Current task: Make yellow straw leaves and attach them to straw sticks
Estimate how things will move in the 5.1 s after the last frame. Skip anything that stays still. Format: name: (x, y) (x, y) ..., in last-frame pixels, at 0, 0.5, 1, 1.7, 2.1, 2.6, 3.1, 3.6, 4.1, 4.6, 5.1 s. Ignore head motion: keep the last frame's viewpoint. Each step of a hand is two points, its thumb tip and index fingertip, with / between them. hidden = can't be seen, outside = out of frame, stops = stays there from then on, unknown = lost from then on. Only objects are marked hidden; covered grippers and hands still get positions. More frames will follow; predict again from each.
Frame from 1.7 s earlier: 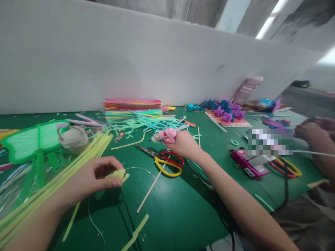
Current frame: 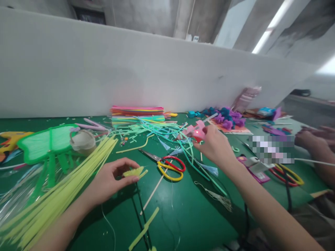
pink hot glue gun: (195, 132) (156, 146) (155, 150) stops
right hand: (194, 141)/(203, 133) (157, 154)/(163, 154) (156, 157)/(159, 157) stops

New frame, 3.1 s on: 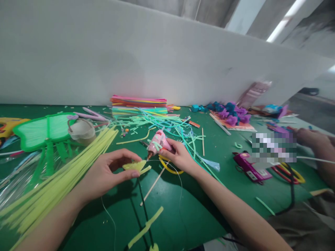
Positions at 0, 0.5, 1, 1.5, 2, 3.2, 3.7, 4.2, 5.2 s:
pink hot glue gun: (158, 142) (158, 142) (158, 142) (159, 142) (159, 142) (183, 139) stops
left hand: (139, 173)/(139, 161) (139, 173)/(139, 162) (139, 172)/(139, 162) (139, 172)/(139, 162) (139, 173)/(140, 162) (140, 166)/(135, 164) stops
right hand: (157, 151)/(161, 150) (158, 151)/(162, 151) (157, 151)/(162, 151) (158, 151)/(162, 151) (159, 151)/(162, 150) (148, 158)/(151, 162) (144, 158)/(149, 164) (143, 156)/(141, 166) (146, 156)/(141, 161)

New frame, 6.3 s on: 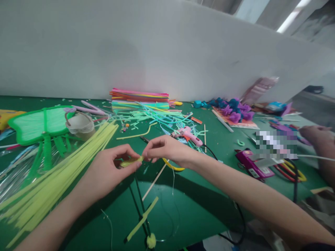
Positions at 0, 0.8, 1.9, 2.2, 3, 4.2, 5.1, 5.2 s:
green stick with yellow leaves: (140, 195) (140, 196) (141, 195) (141, 195) (143, 194) (152, 192) (136, 194) (137, 189)
left hand: (143, 162)/(139, 162) (144, 162)/(140, 160) (136, 155)/(139, 152) (137, 154)/(139, 152) (137, 152)/(138, 152) (136, 156)/(135, 161) (124, 163)/(132, 161) (120, 159)/(128, 159)
right hand: (144, 155)/(144, 158) (143, 159)/(145, 162) (148, 146)/(145, 157) (147, 155)/(146, 158) (154, 155)/(149, 155) (149, 150)/(150, 160) (141, 166)/(135, 173) (136, 178)/(130, 184)

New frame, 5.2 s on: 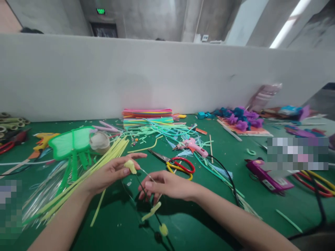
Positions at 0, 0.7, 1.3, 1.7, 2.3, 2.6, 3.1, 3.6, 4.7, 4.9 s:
green stick with yellow leaves: (147, 195) (146, 184) (144, 193) (142, 196) (142, 201) (143, 201) (144, 199) (143, 201) (140, 199) (140, 199)
left hand: (132, 169)/(139, 169) (132, 156)/(133, 161) (137, 160)/(137, 166) (134, 161)/(134, 168) (139, 162)/(138, 169) (140, 165)/(139, 170) (137, 163)/(137, 168) (138, 165)/(137, 169) stops
right hand: (145, 185)/(141, 192) (143, 185)/(142, 184) (138, 158)/(138, 161) (139, 161)/(140, 166) (139, 164)/(140, 168) (140, 165)/(141, 169) (142, 163)/(142, 168) (139, 162)/(141, 170) (163, 158)/(156, 153) (160, 159)/(156, 154)

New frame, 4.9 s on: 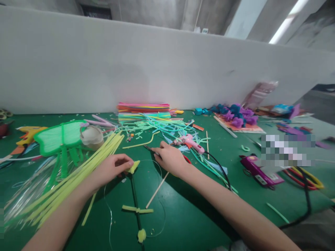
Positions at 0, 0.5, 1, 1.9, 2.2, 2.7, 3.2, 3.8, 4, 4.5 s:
green stick with yellow leaves: (135, 196) (135, 196) (135, 196) (132, 198) (133, 197) (133, 199) (133, 199) (134, 198) (134, 201) (136, 205)
left hand: (135, 163)/(134, 166) (135, 162)/(133, 165) (134, 162)/(133, 165) (134, 160)/(134, 165) (133, 157)/(134, 163) (134, 158)/(135, 163) (134, 158)/(135, 163) (142, 170)/(142, 167) (148, 178)/(151, 177) (146, 173)/(148, 176)
right hand: (156, 154)/(152, 150) (156, 154)/(155, 154) (153, 154)/(154, 152) (150, 150)/(152, 153) (150, 157)/(146, 155) (153, 152)/(142, 155) (153, 165)/(140, 156) (158, 158)/(150, 147) (161, 152)/(156, 145) (160, 155)/(154, 147)

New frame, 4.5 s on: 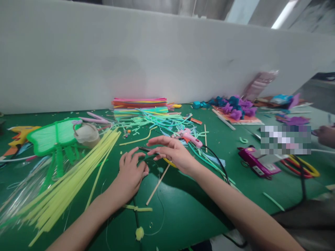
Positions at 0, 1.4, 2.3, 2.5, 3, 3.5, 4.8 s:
green stick with yellow leaves: (135, 200) (136, 197) (141, 190) (145, 185) (145, 189) (145, 189) (122, 199)
short yellow pipe cleaner: (139, 140) (139, 140) (139, 140) (139, 140) (133, 142) (143, 133) (139, 155)
left hand: (144, 169)/(145, 172) (131, 153)/(135, 154) (135, 156)/(135, 154) (123, 147)/(125, 146) (114, 149)/(118, 144) (133, 159)/(136, 158) (120, 159)/(127, 148)
right hand: (155, 150)/(149, 143) (147, 161)/(144, 159) (143, 212)/(138, 204) (146, 202)/(144, 201) (136, 143)/(136, 140) (151, 138)/(142, 126) (147, 157)/(143, 156)

